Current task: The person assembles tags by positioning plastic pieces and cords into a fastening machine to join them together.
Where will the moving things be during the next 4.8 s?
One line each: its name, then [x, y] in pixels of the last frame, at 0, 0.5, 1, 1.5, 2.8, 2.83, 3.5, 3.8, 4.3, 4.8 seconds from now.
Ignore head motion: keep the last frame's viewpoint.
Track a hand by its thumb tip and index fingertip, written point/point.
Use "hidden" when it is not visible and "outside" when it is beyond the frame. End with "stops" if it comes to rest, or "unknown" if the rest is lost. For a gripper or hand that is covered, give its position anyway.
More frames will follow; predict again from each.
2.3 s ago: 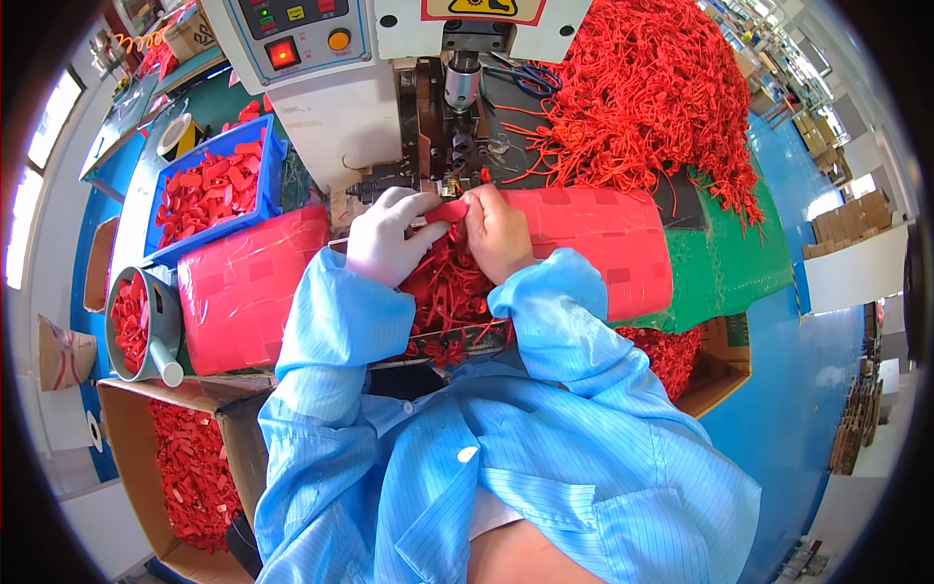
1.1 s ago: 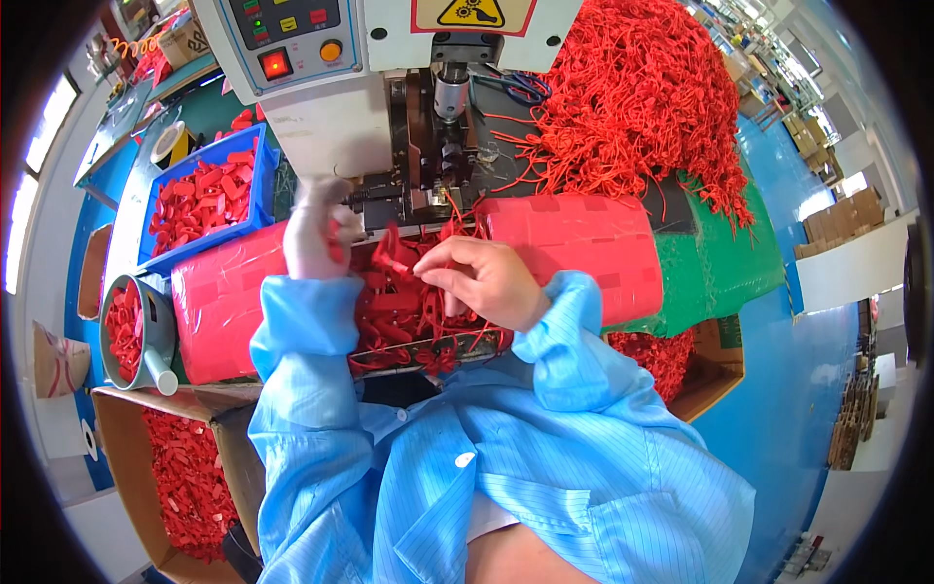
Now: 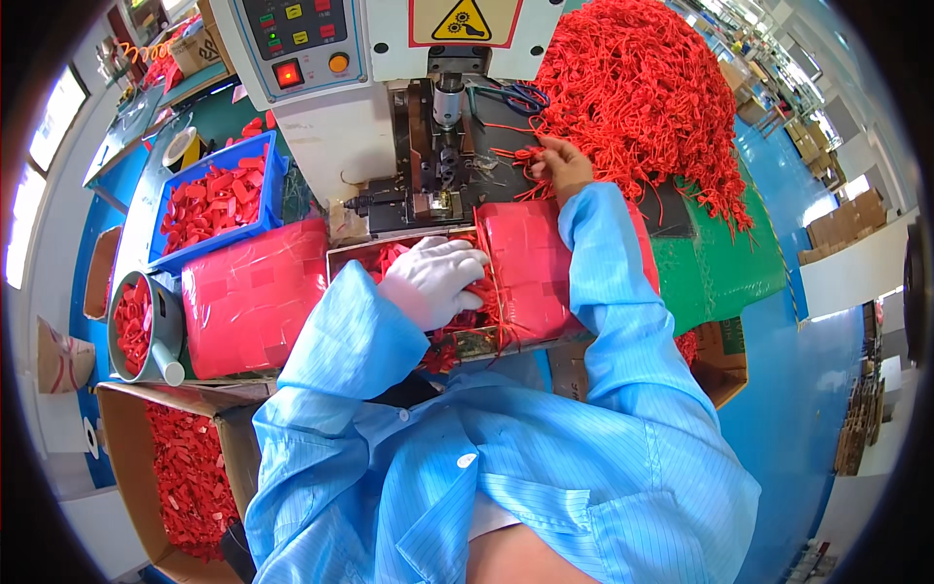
red plastic tag: hidden [437, 224] [428, 218] [428, 223] [434, 223] [434, 223] [416, 198] [412, 198] [417, 234] hidden
red cord: [522, 155] [503, 191] [477, 201] [478, 199] [473, 200] [472, 200] [459, 195] [452, 195] hidden hidden
left hand: [470, 300]/[474, 274] [429, 243]/[429, 227] [426, 240]/[417, 227] [429, 246]/[416, 230] [426, 246]/[422, 234] [427, 247]/[422, 234] [417, 220]/[410, 210] [409, 221]/[400, 212] [407, 252]/[400, 235] [356, 300]/[352, 276]
right hand: [546, 153]/[542, 140] [498, 193]/[487, 190] [452, 231]/[453, 235] [447, 236]/[450, 231] [450, 237]/[456, 235] [449, 235]/[455, 233] [464, 194]/[466, 198] [460, 199]/[467, 204] [508, 212]/[509, 206] [580, 197]/[579, 192]

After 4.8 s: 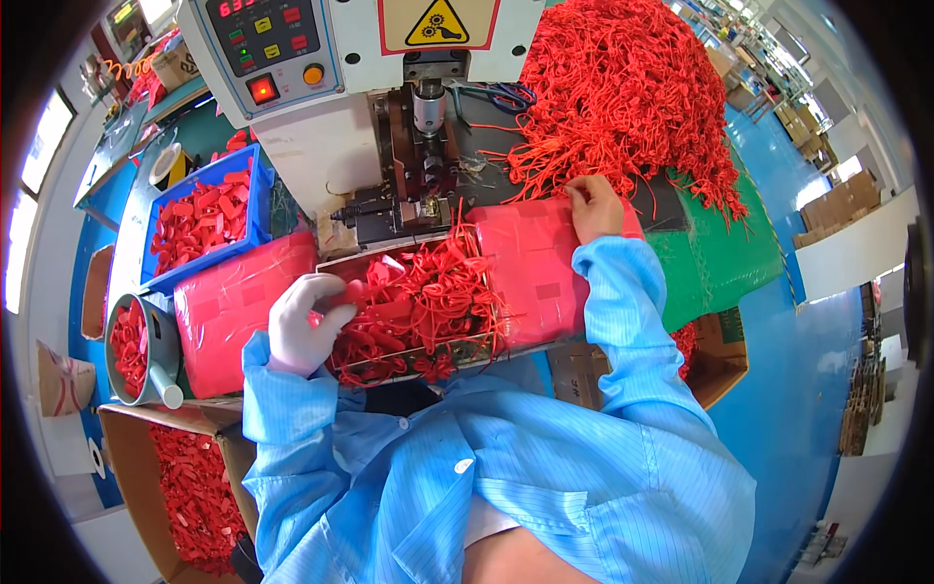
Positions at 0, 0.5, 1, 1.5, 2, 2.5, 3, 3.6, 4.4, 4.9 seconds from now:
red plastic tag: hidden hidden hidden hidden hidden [410, 234] [417, 239] [422, 245] [408, 226] [400, 208]
red cord: hidden [526, 167] hidden hidden hidden [468, 205] [467, 205] [465, 208] [445, 217] [443, 198]
left hand: [347, 312]/[342, 289] [224, 249]/[211, 234] [207, 243]/[189, 215] [202, 226]/[199, 211] [233, 195]/[236, 198] [417, 258]/[411, 253] [414, 257]/[412, 252] [417, 262]/[414, 259] [406, 243]/[393, 221] [399, 230]/[385, 220]
right hand: [570, 193]/[569, 189] [539, 158]/[538, 159] [488, 166]/[486, 163] [484, 166]/[481, 149] [487, 180]/[482, 170] [433, 241]/[423, 223] [439, 236]/[430, 226] [437, 238]/[418, 228] [456, 211]/[446, 212] [454, 193]/[452, 198]

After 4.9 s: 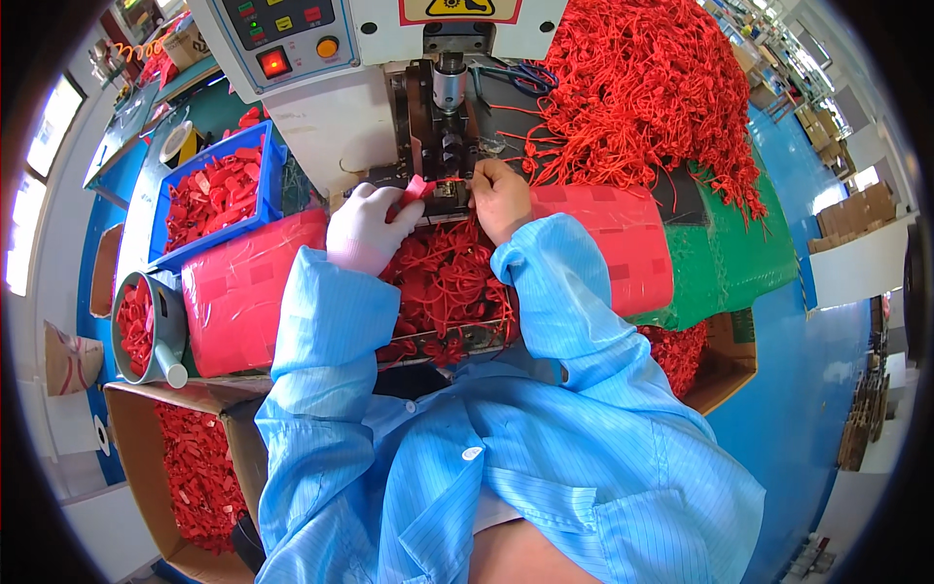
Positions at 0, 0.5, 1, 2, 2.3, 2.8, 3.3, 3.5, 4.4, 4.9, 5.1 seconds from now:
red plastic tag: hidden hidden [362, 191] [447, 226] [425, 208] [430, 206] [429, 206] [431, 206] [412, 189] stops
red cord: hidden hidden hidden [528, 171] [525, 159] [488, 179] [490, 182] [486, 185] [460, 179] stops
left hand: [415, 211]/[401, 201] [407, 211]/[397, 199] [369, 194]/[369, 179] [440, 244]/[440, 214] [437, 232]/[435, 216] [429, 223]/[429, 212] [428, 221]/[427, 208] [430, 222]/[425, 205] [421, 206]/[411, 179] [409, 204]/[393, 183] [397, 200]/[385, 182]
right hand: [473, 175]/[470, 180] [466, 180]/[474, 184] [530, 155]/[518, 146] [537, 172]/[535, 162] [533, 170]/[529, 164] [459, 210]/[458, 211] [454, 222]/[456, 224] [454, 221]/[456, 222] [475, 180]/[469, 181] [469, 182]/[472, 187] [472, 188]/[475, 196]

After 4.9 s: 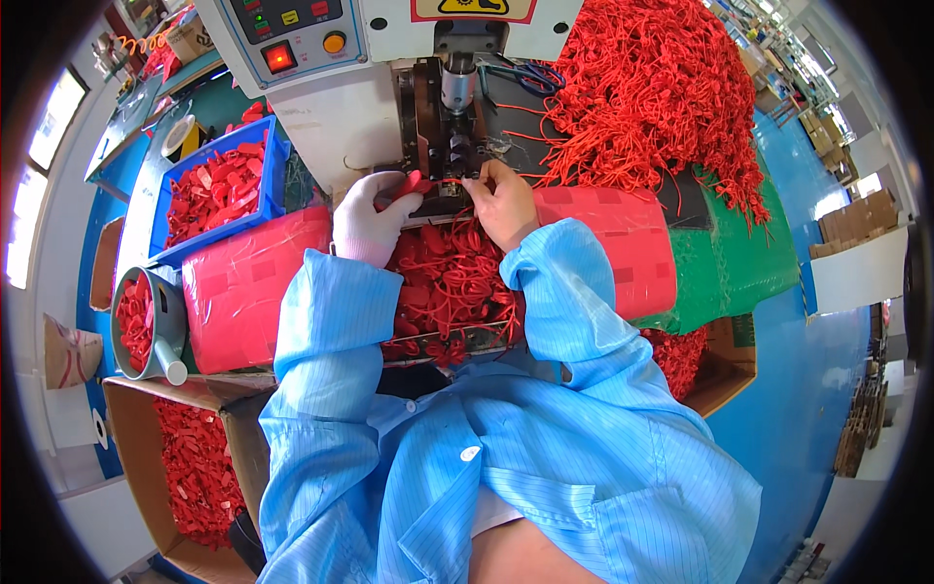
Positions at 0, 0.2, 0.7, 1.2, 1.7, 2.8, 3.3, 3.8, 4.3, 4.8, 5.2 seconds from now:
red plastic tag: hidden hidden [366, 184] [444, 214] [448, 217] [449, 217] [449, 220] [450, 218] [441, 223] [421, 187] [417, 184]
red cord: hidden hidden [546, 115] [522, 167] [486, 183] [484, 184] [483, 185] [485, 185] [484, 186] [467, 181] [464, 180]
left hand: [414, 203]/[398, 182] [402, 199]/[390, 181] [374, 178]/[360, 158] [434, 230]/[434, 209] [436, 232]/[437, 215] [434, 230]/[437, 215] [434, 232]/[438, 217] [435, 232]/[438, 216] [441, 237]/[441, 211] [422, 207]/[412, 179] [419, 205]/[409, 179]
right hand: [474, 183]/[477, 187] [477, 189]/[480, 198] [539, 141]/[534, 129] [506, 187]/[497, 179] [469, 211]/[459, 204] [467, 223]/[452, 203] [469, 217]/[459, 207] [472, 215]/[460, 206] [465, 213]/[456, 204] [473, 183]/[477, 188] [472, 187]/[479, 195]

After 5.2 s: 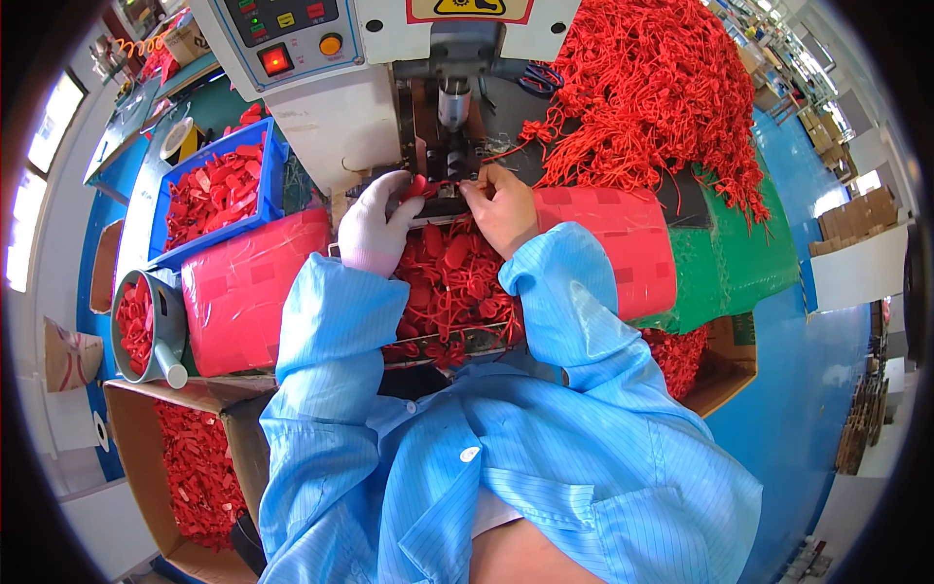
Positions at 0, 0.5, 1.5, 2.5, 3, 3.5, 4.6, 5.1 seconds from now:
red plastic tag: hidden hidden hidden hidden hidden hidden [432, 204] [440, 222]
red cord: hidden hidden [549, 144] [512, 174] [515, 170] [508, 170] [491, 178] [492, 178]
left hand: [416, 206]/[406, 180] [372, 187]/[377, 178] [379, 189]/[381, 186] [265, 194]/[232, 175] [223, 177]/[222, 179] [201, 176]/[201, 180] [428, 230]/[428, 208] [423, 237]/[430, 228]
right hand: [469, 188]/[476, 195] [527, 151]/[514, 140] [585, 130]/[581, 125] [552, 123]/[546, 116] [552, 121]/[550, 119] [544, 125]/[543, 120] [451, 237]/[439, 219] [462, 216]/[451, 199]

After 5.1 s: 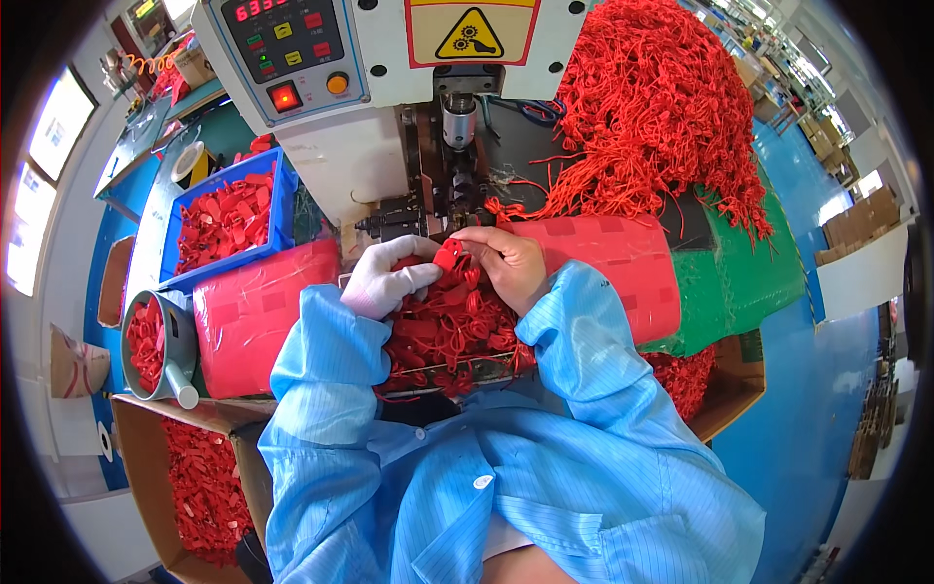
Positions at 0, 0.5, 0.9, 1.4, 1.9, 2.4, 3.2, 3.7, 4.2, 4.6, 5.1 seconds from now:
red plastic tag: [448, 254] [444, 261] [434, 233] [420, 217] [429, 239] hidden hidden hidden hidden hidden hidden
red cord: [498, 210] [495, 211] [471, 219] [465, 216] [465, 266] hidden hidden hidden hidden hidden hidden
red plastic tag: hidden hidden hidden hidden [364, 247] [362, 224] [443, 236] [436, 237] [437, 239] [449, 247] [428, 220]
red cord: hidden hidden hidden hidden hidden hidden [496, 216] [494, 218] [496, 217] [499, 213] [471, 214]
left hand: [431, 268]/[438, 259] [444, 272]/[444, 245] [436, 251]/[431, 224] [421, 235]/[413, 208] [371, 214]/[373, 201] [377, 222]/[371, 204] [423, 250]/[425, 233] [428, 262]/[418, 247] [432, 266]/[421, 249] [439, 269]/[431, 259] [425, 241]/[416, 236]
right hand: [469, 247]/[458, 231] [467, 249]/[455, 229] [484, 224]/[477, 218] [479, 217]/[479, 221] [478, 246]/[473, 249] [537, 171]/[541, 166] [464, 245]/[453, 236] [458, 258]/[459, 264] [458, 255]/[459, 262] [473, 241]/[470, 239] [485, 210]/[483, 213]

